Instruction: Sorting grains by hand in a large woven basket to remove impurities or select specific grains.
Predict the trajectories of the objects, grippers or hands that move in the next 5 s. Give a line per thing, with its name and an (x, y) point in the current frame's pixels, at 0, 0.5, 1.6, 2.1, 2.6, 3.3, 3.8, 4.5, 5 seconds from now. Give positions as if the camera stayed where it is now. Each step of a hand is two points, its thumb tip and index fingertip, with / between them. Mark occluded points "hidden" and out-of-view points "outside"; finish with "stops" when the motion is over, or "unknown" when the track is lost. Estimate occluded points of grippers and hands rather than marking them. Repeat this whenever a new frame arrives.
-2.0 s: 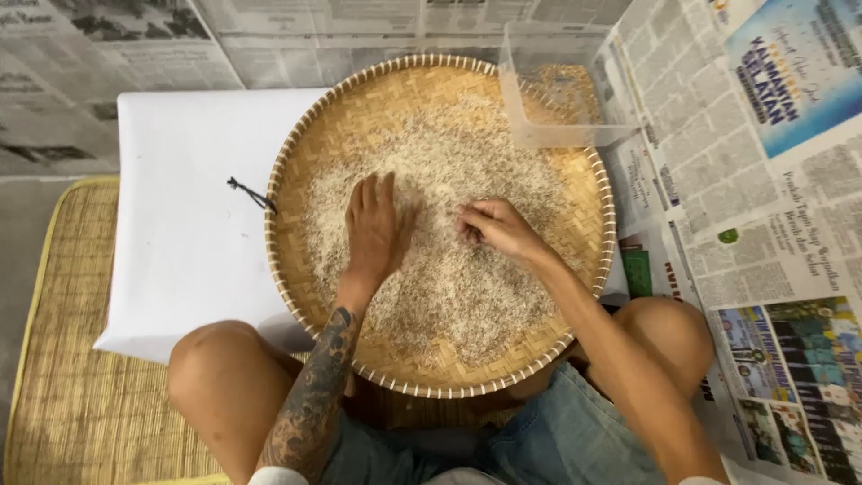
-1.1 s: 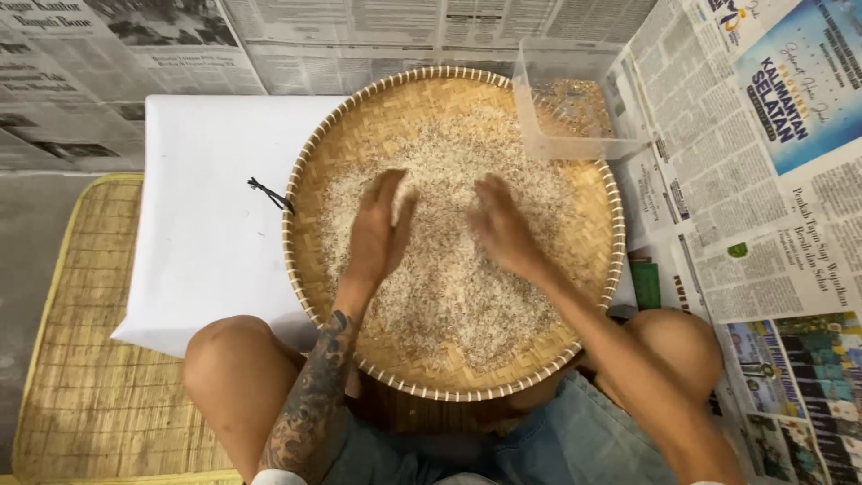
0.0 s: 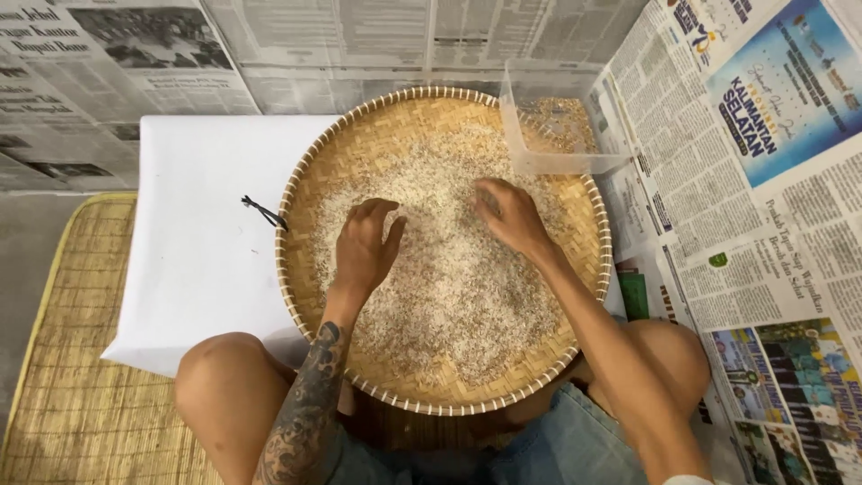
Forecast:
left hand: (403, 220)/(397, 207) (414, 235)/(412, 227) (383, 162)/(396, 165) (449, 217)/(466, 211) (406, 237)/(411, 233) (430, 249)/(433, 244) (442, 237)/(443, 234) (440, 230)/(445, 221) (465, 246)/(467, 243)
right hand: (478, 201)/(471, 184) (479, 209)/(475, 197) (485, 233)/(479, 225) (500, 223)/(492, 212) (468, 238)/(464, 230) (463, 247)/(462, 241) (483, 218)/(475, 220) (480, 215)/(454, 226) (489, 220)/(461, 219)

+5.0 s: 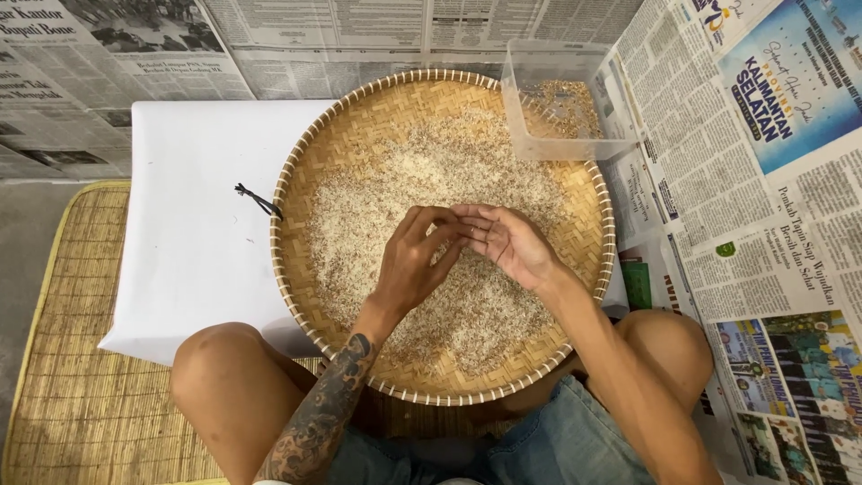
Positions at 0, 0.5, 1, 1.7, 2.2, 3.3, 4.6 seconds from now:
left hand: (462, 237)/(464, 234) (462, 244)/(461, 242) (469, 238)/(468, 237) (464, 253)/(459, 249) (444, 234)/(445, 233) (346, 189)/(341, 187) (332, 212)/(319, 199)
right hand: (487, 210)/(458, 209) (485, 207)/(453, 207) (496, 196)/(454, 205) (471, 215)/(435, 215) (455, 234)/(449, 236) (370, 330)/(354, 304) (333, 280)/(338, 241)

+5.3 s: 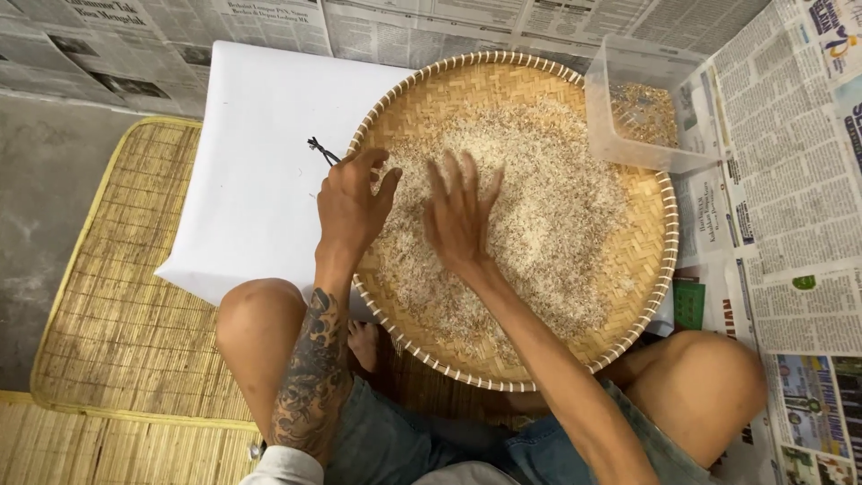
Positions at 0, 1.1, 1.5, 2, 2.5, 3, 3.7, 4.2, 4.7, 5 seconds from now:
pile of white and brown rice grains: (501, 225) (499, 223) (500, 225) (503, 234) (522, 233) stops
left hand: (393, 174)/(384, 160) (401, 233)/(402, 229) (400, 211)/(402, 215) (445, 200)/(448, 199) (510, 187)/(517, 179) (526, 184)/(536, 173) (552, 195)/(566, 180) (546, 191)/(558, 177) (543, 185)/(555, 169) (556, 184)/(570, 167)
right hand: (427, 200)/(425, 156) (491, 227)/(489, 210) (493, 225)/(491, 212) (486, 211)/(486, 207) (556, 205)/(551, 208) (559, 202)/(549, 206) (559, 205)/(548, 204) (559, 201)/(549, 205) (578, 197)/(561, 196) (573, 201)/(555, 198)

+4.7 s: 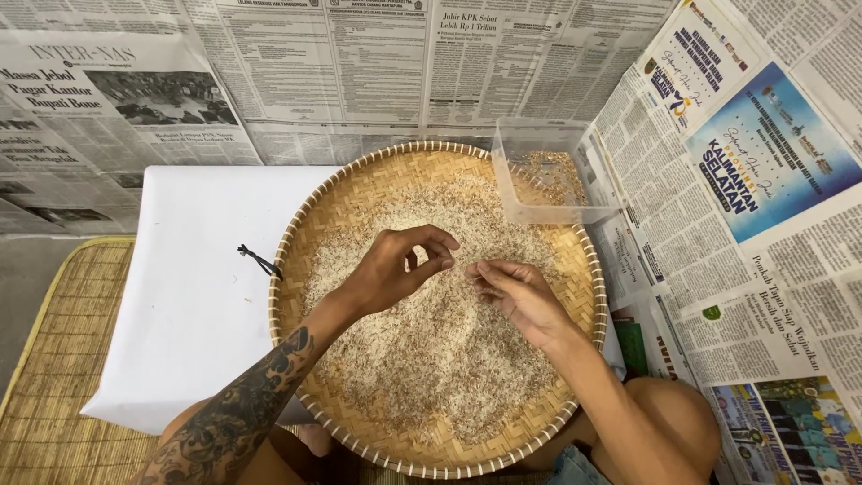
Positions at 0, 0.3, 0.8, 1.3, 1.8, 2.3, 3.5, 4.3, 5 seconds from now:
pile of white and brown rice grains: (432, 311) (432, 311) (432, 311) (432, 311) (426, 305) (414, 307) (434, 304) stops
left hand: (447, 263)/(454, 248) (456, 261)/(463, 245) (449, 271)/(460, 254) (393, 281)/(401, 272) (335, 244)/(337, 234) (320, 246)/(319, 235) (431, 294)/(442, 269) (409, 276)/(407, 255) (385, 270)/(387, 242)
right hand: (485, 267)/(472, 268) (482, 271)/(469, 270) (475, 270)/(467, 268) (474, 293)/(471, 282) (332, 343)/(338, 329) (392, 276)/(378, 264) (476, 285)/(469, 276) (464, 295)/(466, 255) (410, 363)/(404, 313)

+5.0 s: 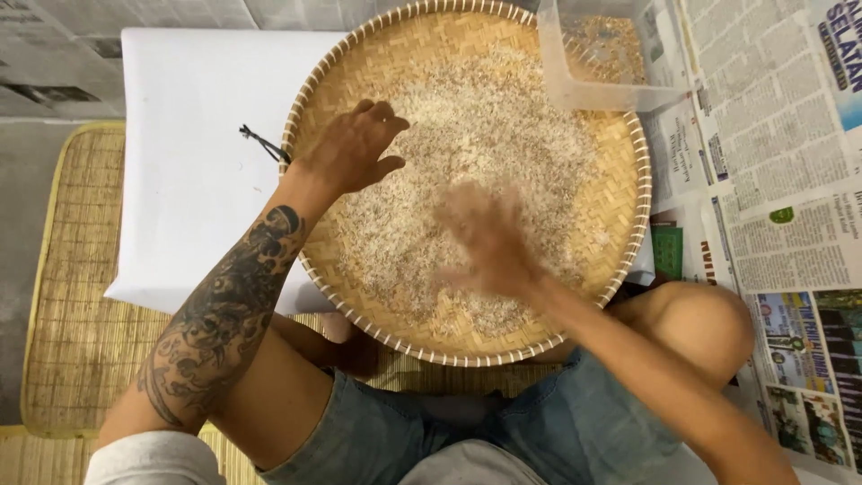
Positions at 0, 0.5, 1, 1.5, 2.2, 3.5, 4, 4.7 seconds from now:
left hand: (399, 160)/(400, 127) (394, 157)/(389, 123) (412, 138)/(404, 125) (390, 162)/(395, 153) (403, 145)/(405, 127) (298, 164)/(330, 125) (260, 187)/(297, 143) (432, 145)/(425, 118)
right hand: (427, 264)/(423, 209) (521, 151)/(526, 122) (537, 160)/(517, 137) (562, 137)/(531, 118) (585, 144)/(558, 132) (500, 203)/(523, 186) (373, 241)/(372, 189) (524, 192)/(538, 158)

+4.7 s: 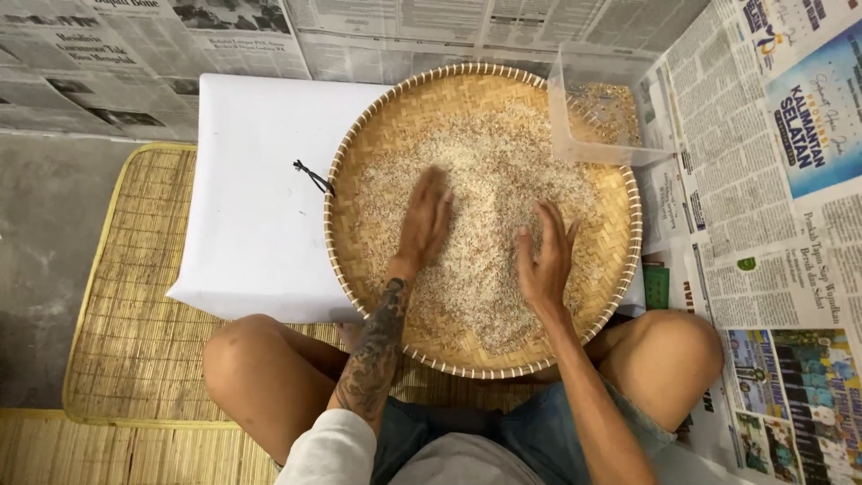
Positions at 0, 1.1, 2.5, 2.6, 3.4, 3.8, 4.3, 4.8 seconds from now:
left hand: (452, 187)/(446, 165) (444, 187)/(452, 175) (450, 173)/(452, 154) (445, 175)/(450, 155) (458, 160)/(464, 145) (512, 189)/(518, 184) (515, 189)/(514, 189) (514, 192)/(521, 194)
right hand: (523, 227)/(535, 201) (547, 189)/(527, 176) (573, 206)/(569, 199) (564, 205)/(560, 200) (556, 191)/(555, 187) (530, 195)/(526, 196) (528, 201)/(521, 198) (527, 204)/(520, 200)

